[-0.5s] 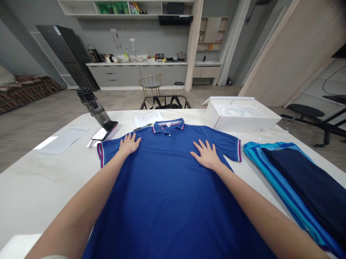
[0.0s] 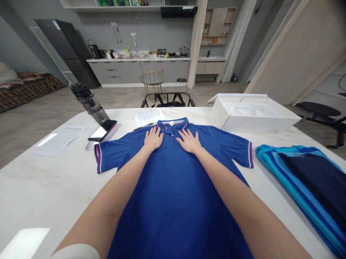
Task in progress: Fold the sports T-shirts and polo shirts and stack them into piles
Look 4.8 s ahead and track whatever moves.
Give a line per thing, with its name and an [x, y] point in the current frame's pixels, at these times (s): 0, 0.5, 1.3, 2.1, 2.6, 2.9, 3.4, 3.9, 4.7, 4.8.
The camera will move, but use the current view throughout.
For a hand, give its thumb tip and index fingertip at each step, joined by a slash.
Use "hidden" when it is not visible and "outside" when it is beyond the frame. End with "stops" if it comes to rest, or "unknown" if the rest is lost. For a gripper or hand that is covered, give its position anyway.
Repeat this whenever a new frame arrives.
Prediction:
royal blue polo shirt: [174, 181] [185, 180] [184, 179] [177, 190] [174, 187] [175, 192] [178, 208] [179, 214] [174, 215] [173, 219]
left hand: [163, 132]/[160, 127] [181, 125]/[180, 120] [209, 124]/[210, 123] [176, 144]/[173, 142] [170, 127]/[170, 128] [162, 132]/[161, 128] [167, 154]/[170, 151] [167, 156]/[168, 146] [169, 169]/[179, 158] [181, 176]/[192, 169]
right hand: [177, 137]/[179, 130] [221, 135]/[219, 135] [240, 126]/[239, 128] [196, 131]/[193, 125] [196, 124]/[197, 123] [192, 129]/[194, 123] [189, 159]/[190, 160] [195, 185]/[198, 177] [205, 191]/[204, 182] [213, 201]/[210, 189]

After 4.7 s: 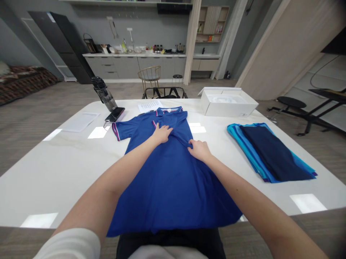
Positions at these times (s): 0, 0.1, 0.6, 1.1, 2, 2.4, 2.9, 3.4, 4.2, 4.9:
royal blue polo shirt: [170, 169] [170, 171] [166, 171] [167, 180] [158, 167] [156, 168] [160, 161] [167, 160] [158, 152] [156, 154]
left hand: [167, 136]/[173, 130] [174, 139]/[181, 135] [195, 156]/[198, 156] [185, 155]/[189, 156] [175, 214]/[178, 210] [180, 230]/[179, 228] [175, 160]/[176, 157] [162, 120]/[160, 117] [132, 118]/[133, 118] [121, 122]/[120, 123]
right hand: [189, 147]/[190, 144] [194, 151]/[193, 147] [218, 180]/[218, 177] [214, 215]/[213, 211] [188, 236]/[187, 234] [191, 222]/[194, 218] [179, 158]/[178, 155] [182, 117]/[182, 112] [152, 113]/[151, 113] [141, 115]/[140, 114]

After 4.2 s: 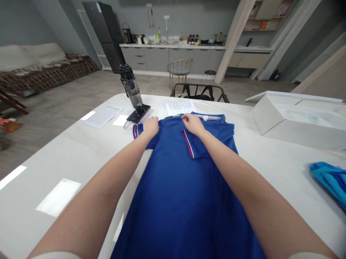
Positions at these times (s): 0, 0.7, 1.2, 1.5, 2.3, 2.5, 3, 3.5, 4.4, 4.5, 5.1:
royal blue polo shirt: [184, 176] [182, 181] [191, 192] [198, 193] [201, 190] [203, 184] [203, 184] [205, 220] [210, 248] [211, 255] outside
left hand: [157, 122]/[158, 121] [144, 127]/[143, 126] [195, 119]/[193, 122] [195, 127]/[198, 125] [194, 111]/[192, 110] [193, 118]/[193, 117] [195, 122]/[195, 113] [205, 174]/[203, 171] outside outside outside
right hand: [184, 120]/[182, 119] [169, 119]/[168, 118] [198, 117]/[197, 115] [215, 133]/[217, 139] [235, 128]/[233, 130] [233, 127]/[231, 126] [230, 130]/[229, 129] [214, 165]/[210, 164] [193, 221]/[191, 213] [195, 221]/[192, 213] [222, 235]/[215, 222]

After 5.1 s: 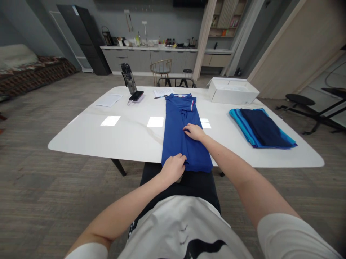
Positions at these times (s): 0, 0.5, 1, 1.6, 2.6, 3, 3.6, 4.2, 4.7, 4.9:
royal blue polo shirt: [184, 133] [185, 132] [185, 132] [185, 132] [183, 113] [183, 114] [183, 114] [183, 112] [183, 112] [184, 106]
left hand: [183, 164]/[187, 162] [181, 171]/[187, 170] [167, 157]/[175, 160] [162, 158]/[168, 159] [170, 114]/[168, 114] [169, 111]/[167, 111] [169, 109]/[168, 111] [169, 107]/[168, 111] [169, 104]/[169, 105] [170, 94]/[170, 96]
right hand: [185, 131]/[184, 130] [185, 134]/[183, 135] [187, 143]/[185, 143] [213, 153]/[207, 156] [194, 118]/[196, 117] [197, 111]/[197, 114] [194, 109]/[198, 112] [194, 106]/[197, 110] [196, 104]/[198, 107] [198, 95]/[200, 98]

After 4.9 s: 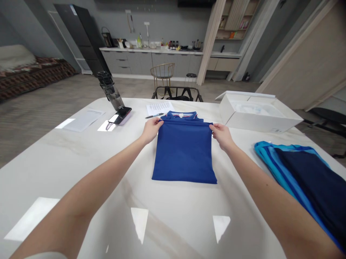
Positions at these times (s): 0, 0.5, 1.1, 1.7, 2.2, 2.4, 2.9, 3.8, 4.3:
royal blue polo shirt: [184, 148] [183, 139] [183, 137] [182, 139] [182, 139] [182, 139] [182, 139] [182, 141] [183, 151]
left hand: [163, 122]/[163, 123] [165, 112]/[165, 112] [166, 110]/[167, 108] [180, 119]/[181, 115] [178, 120]/[178, 115] [183, 127]/[183, 123] [181, 138]/[182, 133] [161, 169]/[165, 160] [148, 176]/[154, 174]
right hand: [207, 125]/[210, 128] [196, 113]/[198, 115] [199, 114]/[199, 112] [181, 118]/[179, 116] [189, 119]/[194, 114] [184, 127]/[182, 122] [188, 138]/[188, 130] [205, 172]/[203, 161] [215, 182]/[212, 183]

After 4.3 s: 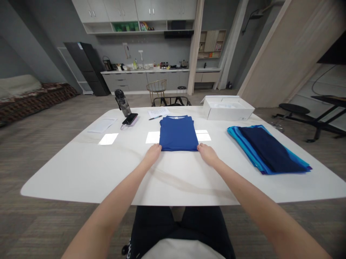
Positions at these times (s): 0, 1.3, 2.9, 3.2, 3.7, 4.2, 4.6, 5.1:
royal blue polo shirt: [178, 134] [181, 165] [281, 164] [287, 152] [267, 156] [265, 154] [269, 152] [194, 154]
stack of folded navy and turquoise shirts: [266, 149] [266, 149] [266, 149] [266, 149] hidden hidden hidden [215, 137]
left hand: [157, 150]/[161, 151] [166, 140]/[161, 136] [249, 135]/[252, 134] [261, 120]/[259, 123] [241, 122]/[240, 124] [241, 135]/[232, 135] [256, 143]/[248, 141] [183, 142]/[180, 140]
right hand: [200, 149]/[199, 151] [191, 140]/[195, 135] [295, 131]/[291, 132] [312, 115]/[307, 115] [274, 124]/[273, 123] [276, 134]/[277, 137] [279, 145]/[275, 144] [210, 152]/[208, 147]

